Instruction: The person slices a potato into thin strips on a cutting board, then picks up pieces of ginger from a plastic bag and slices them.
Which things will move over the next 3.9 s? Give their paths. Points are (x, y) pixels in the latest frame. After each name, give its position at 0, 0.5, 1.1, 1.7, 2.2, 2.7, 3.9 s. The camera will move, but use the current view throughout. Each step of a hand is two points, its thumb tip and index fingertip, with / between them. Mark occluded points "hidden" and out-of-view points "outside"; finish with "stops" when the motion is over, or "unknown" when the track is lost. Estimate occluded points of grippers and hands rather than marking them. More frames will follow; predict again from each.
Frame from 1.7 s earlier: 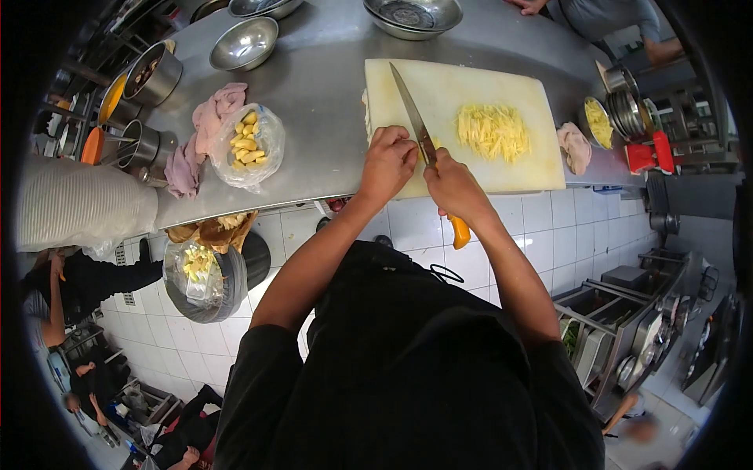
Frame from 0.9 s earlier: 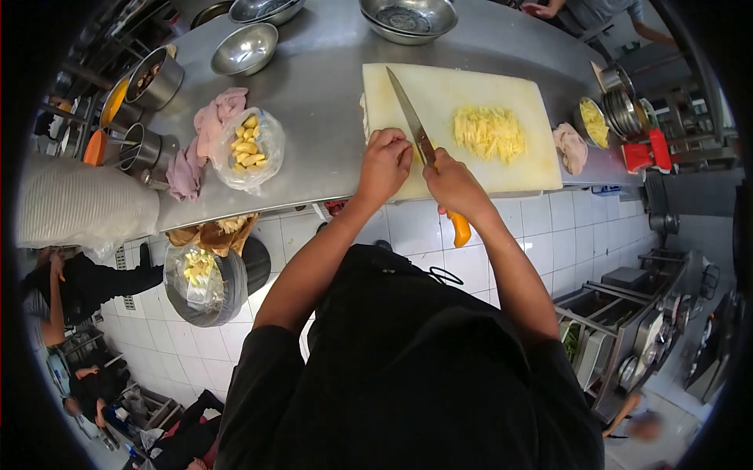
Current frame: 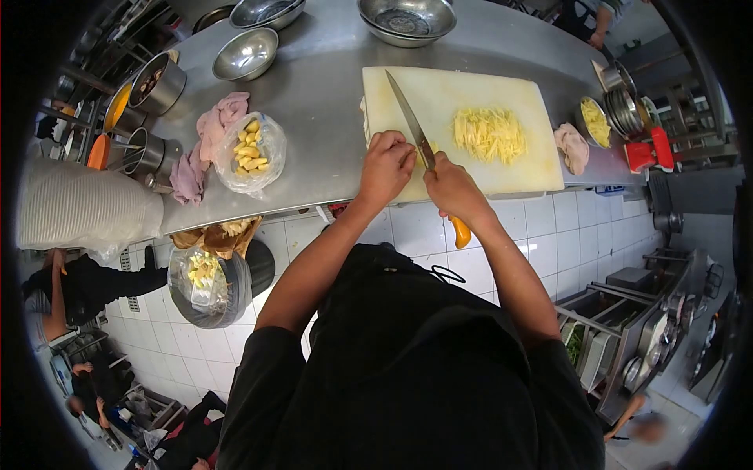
chef's knife with orange handle: (426, 153) (425, 146) (421, 144) (423, 150) (432, 137) (441, 168) (503, 180)
yellow potato slices: (420, 153) (419, 152) (417, 155) (418, 156) (426, 156) hidden (499, 150)
left hand: (412, 155)/(412, 150) (411, 157)/(413, 151) (412, 158)/(412, 155) (411, 157)/(411, 153) (412, 156)/(413, 150) (376, 169)/(375, 162) (486, 131)/(488, 118)
right hand: (431, 172)/(435, 174) (430, 165)/(433, 165) (424, 162)/(427, 163) (425, 170)/(430, 171) (435, 152)/(436, 152) (445, 184)/(447, 189) (502, 211)/(509, 198)

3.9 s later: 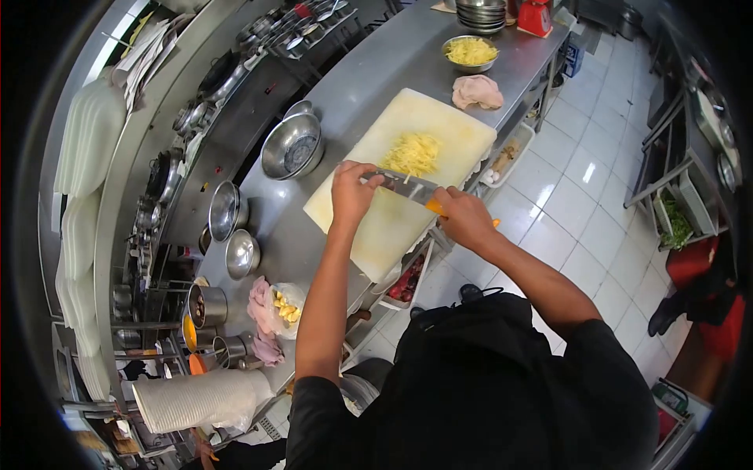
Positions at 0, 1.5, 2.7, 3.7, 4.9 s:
chef's knife with orange handle: (424, 194) (428, 211) (385, 240) (374, 229) (376, 232)
yellow potato slices: (397, 182) (422, 149) hidden hidden hidden
peeled ginger piece: hidden hidden hidden (281, 308) (328, 270)
left hand: (381, 179)/(375, 170) (417, 157)/(419, 149) (426, 136)/(426, 136) (284, 308)/(280, 306) (331, 273)/(323, 264)
right hand: (447, 213)/(441, 200) (455, 233)/(453, 219) (409, 263)/(409, 253) (397, 253)/(395, 235) (395, 253)/(392, 234)

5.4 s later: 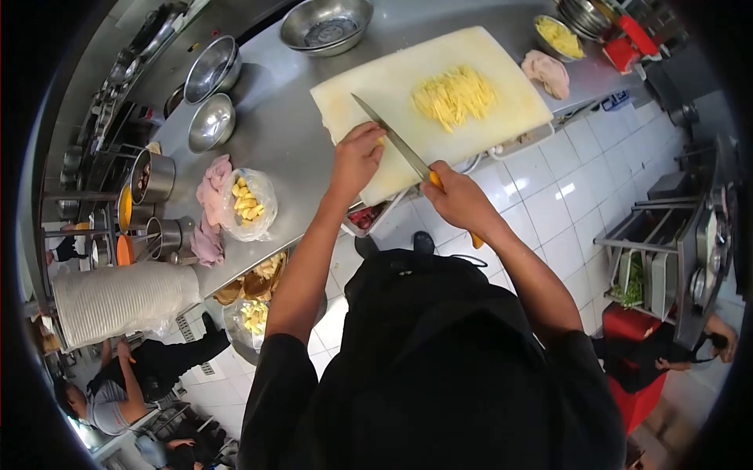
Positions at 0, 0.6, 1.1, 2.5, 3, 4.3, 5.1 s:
right hand: (424, 187)/(435, 172) (424, 191)/(432, 184) (435, 198)/(442, 190) (430, 198)/(436, 188) stops

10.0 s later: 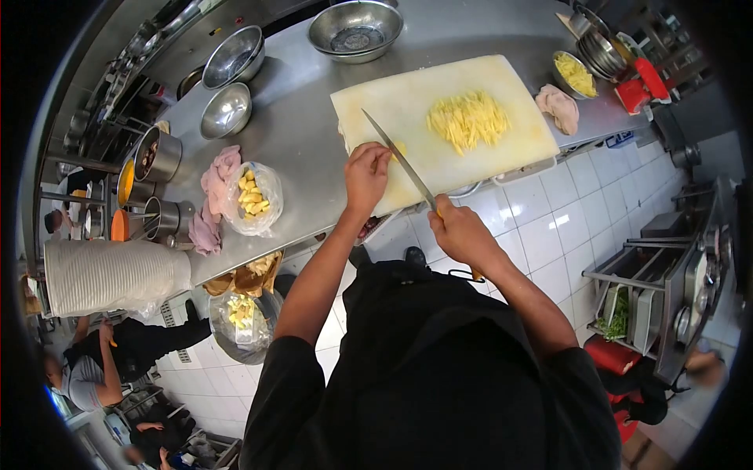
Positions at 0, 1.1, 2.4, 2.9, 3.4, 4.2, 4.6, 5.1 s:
right hand: (433, 215)/(441, 210) (433, 218)/(442, 214) (432, 218)/(439, 212) (434, 219)/(442, 213) (436, 219)/(446, 216) (438, 221)/(446, 216) (441, 211)/(444, 213) (438, 201)/(439, 207)

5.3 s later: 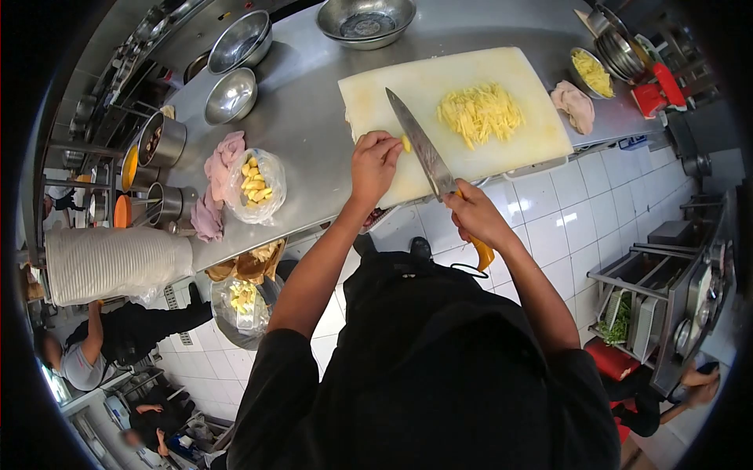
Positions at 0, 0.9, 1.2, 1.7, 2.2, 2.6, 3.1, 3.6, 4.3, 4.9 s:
chef's knife with orange handle: (439, 176) (432, 177) (426, 173) (422, 177) (418, 163) (414, 141) (414, 146) (408, 146) stops
right hand: (447, 196)/(448, 202) (440, 197)/(444, 199) (432, 195)/(439, 197) (425, 196)/(433, 193) (421, 179)/(429, 180) (418, 155)/(423, 155) (418, 159)/(424, 161) (409, 161)/(415, 160) (414, 161)/(421, 163) (409, 161)/(414, 159)

